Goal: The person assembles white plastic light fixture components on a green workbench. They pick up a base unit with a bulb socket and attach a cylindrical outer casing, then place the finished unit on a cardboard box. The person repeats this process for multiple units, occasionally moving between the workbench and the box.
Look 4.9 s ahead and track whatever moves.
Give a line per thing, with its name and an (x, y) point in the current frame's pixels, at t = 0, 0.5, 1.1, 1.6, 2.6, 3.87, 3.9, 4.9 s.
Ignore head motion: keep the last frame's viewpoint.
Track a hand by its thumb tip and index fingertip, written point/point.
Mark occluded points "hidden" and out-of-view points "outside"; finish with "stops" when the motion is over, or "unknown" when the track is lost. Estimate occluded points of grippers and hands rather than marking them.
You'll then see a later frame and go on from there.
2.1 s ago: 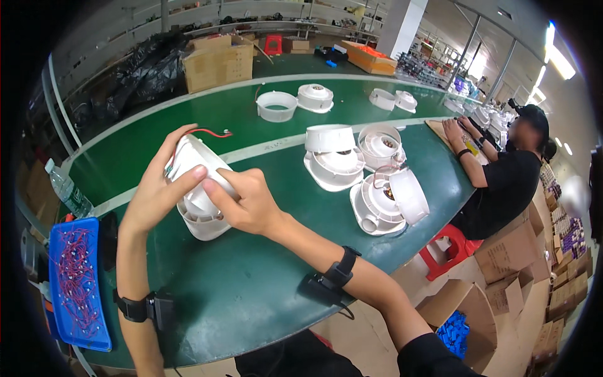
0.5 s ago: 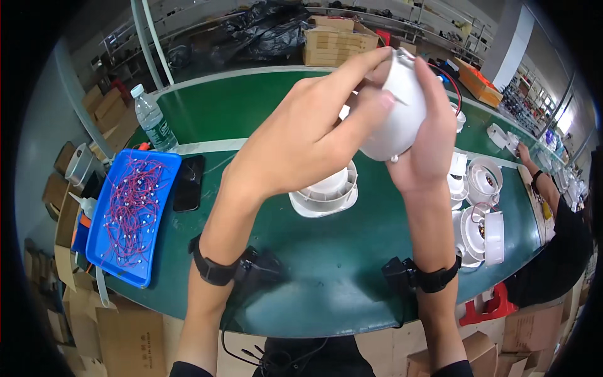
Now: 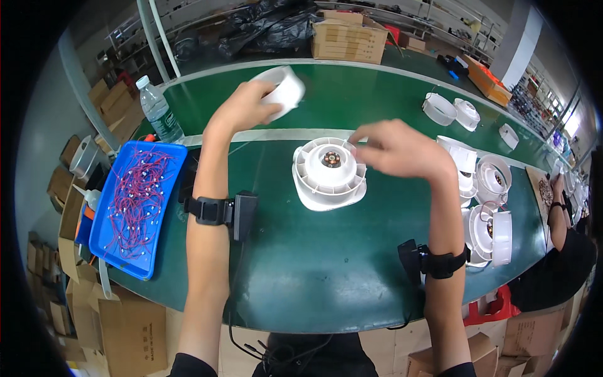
white ring casing with red wire: (281, 90) (265, 96) stops
white base unit with socket: (330, 173) (330, 173) (332, 137) (445, 111) stops
white ring casing with red wire: (459, 156) (459, 156) (459, 156) (459, 156) (396, 104) (400, 114) (399, 115) (382, 119)
left hand: (277, 110)/(275, 104) (307, 133)/(305, 124) (308, 121)/(306, 118) (332, 150)/(338, 142) (359, 105)/(370, 52) (381, 105)/(394, 58) (381, 112)/(396, 61) (375, 162)/(387, 85)
right hand: (355, 148)/(357, 145) (349, 165)/(343, 157) (354, 155)/(342, 146) (366, 141)/(353, 131) (440, 101)/(406, 89) (440, 80)/(431, 108) (441, 80)/(432, 108) (420, 72)/(413, 101)

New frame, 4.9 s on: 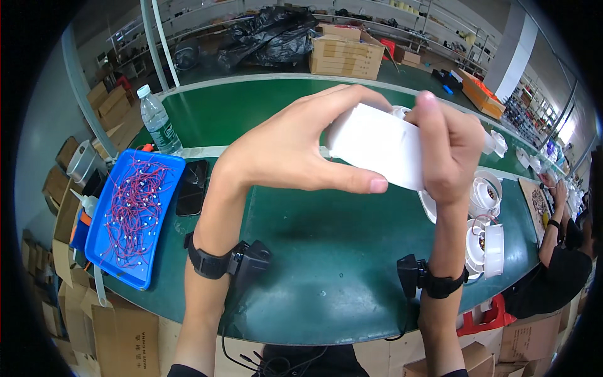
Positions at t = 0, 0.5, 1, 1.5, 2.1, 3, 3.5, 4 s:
white ring casing with red wire: (379, 146) (322, 79) (400, 154) (253, 109) (294, 114) stops
white base unit with socket: (428, 205) (428, 205) (428, 205) (428, 205) (410, 192) (288, 114) (305, 112) (305, 112)
left hand: (371, 184)/(384, 108) (310, 87)/(320, 79) (284, 157)/(313, 110) (258, 130)/(249, 107) (321, 142)/(324, 132) (272, 121)/(264, 113) (288, 126)/(288, 119) (288, 127)/(289, 121)
right hand: (416, 99)/(408, 126) (381, 102)/(384, 48) (376, 122)/(359, 108) (404, 142)/(401, 138) (372, 166)/(363, 166) (396, 152)/(393, 143) (445, 165)/(447, 163) (451, 162)/(453, 159)

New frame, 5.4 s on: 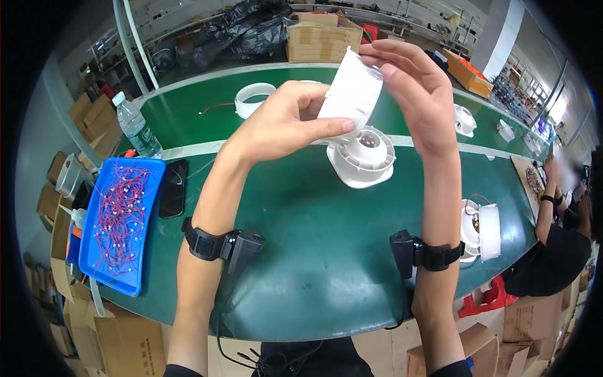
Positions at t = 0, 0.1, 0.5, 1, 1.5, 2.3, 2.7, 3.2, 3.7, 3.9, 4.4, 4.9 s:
white ring casing with red wire: (352, 94) (347, 83) (358, 82) (323, 86) (331, 91) (339, 76) (339, 72) (333, 73) (320, 92) (330, 87) (325, 87) (324, 88)
left hand: (355, 129)/(354, 116) (345, 128)/(344, 118) (349, 138)/(350, 119) (315, 72)/(315, 70) (303, 83)/(299, 89) (302, 90)/(295, 92) (296, 83)/(289, 111) (243, 49)/(256, 49) (253, 55)/(272, 55) (272, 54)/(287, 50) (270, 47)/(285, 52) (270, 48)/(283, 55)
right hand: (387, 66)/(376, 45) (389, 59)/(384, 47) (382, 62)/(363, 54) (344, 88)/(335, 93) (341, 67)/(337, 104) (347, 54)/(331, 69) (344, 64)/(332, 65) (338, 66)/(324, 73) (327, 88)/(314, 96) (335, 78)/(318, 82) (349, 81)/(325, 81) (346, 82)/(321, 85)

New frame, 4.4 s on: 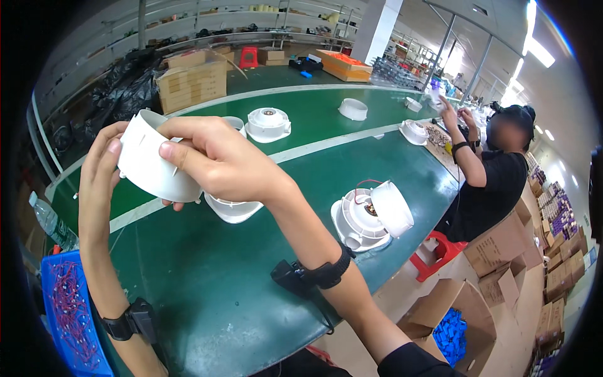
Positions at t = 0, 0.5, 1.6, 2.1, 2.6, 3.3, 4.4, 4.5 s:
white ring casing with red wire: (156, 158) (156, 159) (180, 150) (187, 152) (247, 95) (222, 109) (153, 199) (126, 189)
white base unit with socket: (234, 204) (234, 204) (234, 204) (234, 204) (234, 188) (184, 168) (171, 151) (171, 151)
left hand: (112, 135)/(130, 130) (114, 136)/(129, 133) (148, 146)/(154, 133) (159, 161)/(162, 128) (221, 208)/(227, 190) (175, 185)/(170, 171) (138, 208)/(133, 211) (117, 199)/(114, 208)
right hand: (164, 150)/(155, 153) (161, 153)/(152, 158) (180, 145)/(171, 140) (176, 133)/(170, 137) (244, 82)/(240, 71) (225, 109)/(221, 94) (175, 186)/(164, 174) (175, 183)/(162, 171)

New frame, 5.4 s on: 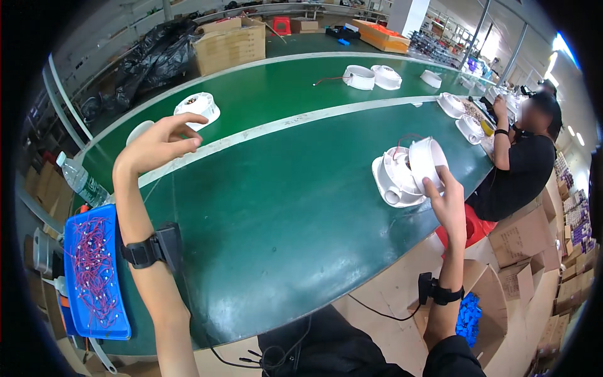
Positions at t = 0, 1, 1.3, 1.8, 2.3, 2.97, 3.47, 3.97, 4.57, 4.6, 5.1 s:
white ring casing with red wire: (428, 165) (405, 171) (402, 204) (400, 211) (222, 230) (193, 238) (134, 238) hidden hidden hidden hidden
white base unit with socket: (398, 177) (389, 181) (384, 190) (391, 194) (220, 231) (198, 241) (138, 243) hidden hidden hidden hidden
left hand: (198, 145)/(206, 125) (226, 193)/(236, 166) (222, 201)/(226, 186) (415, 191)/(426, 152) (230, 202)/(224, 190) (181, 221)/(161, 213) (123, 225)/(120, 232) (346, 207)/(348, 207) (479, 349)/(473, 352) (478, 355)/(472, 358) outside
right hand: (426, 182)/(432, 172) (406, 170)/(409, 159) (475, 216)/(475, 211) (461, 374)/outside outside (477, 323)/(469, 329) (491, 333)/(485, 335) outside outside outside unknown

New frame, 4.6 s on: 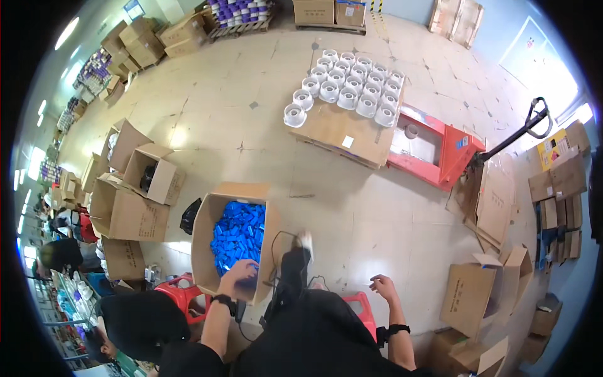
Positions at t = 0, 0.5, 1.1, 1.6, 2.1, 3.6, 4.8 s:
white fixture with outer casing: (294, 116) (294, 116) (294, 116) (294, 116) (299, 124) (312, 158) (329, 322)
white fixture with outer casing: (302, 100) (302, 100) (302, 100) (302, 100) (305, 106) (300, 137) (319, 360)
white fixture with outer casing: (310, 86) (310, 86) (310, 86) (310, 86) (312, 89) (316, 94) (211, 176)
white fixture with outer casing: (329, 91) (329, 91) (329, 91) (329, 91) (330, 98) (334, 105) (261, 175)
left hand: (252, 269)/(257, 267) (288, 167)/(286, 163) (306, 116)/(295, 110) (298, 112)/(301, 104) (298, 118)/(303, 114) (305, 150)/(305, 151) (333, 341)/(332, 342)
right hand: (374, 279)/(370, 279) (380, 169)/(379, 169) (322, 98)/(323, 93) (331, 90)/(325, 86) (326, 96)/(319, 94) (329, 99)/(327, 99) (233, 177)/(232, 181)

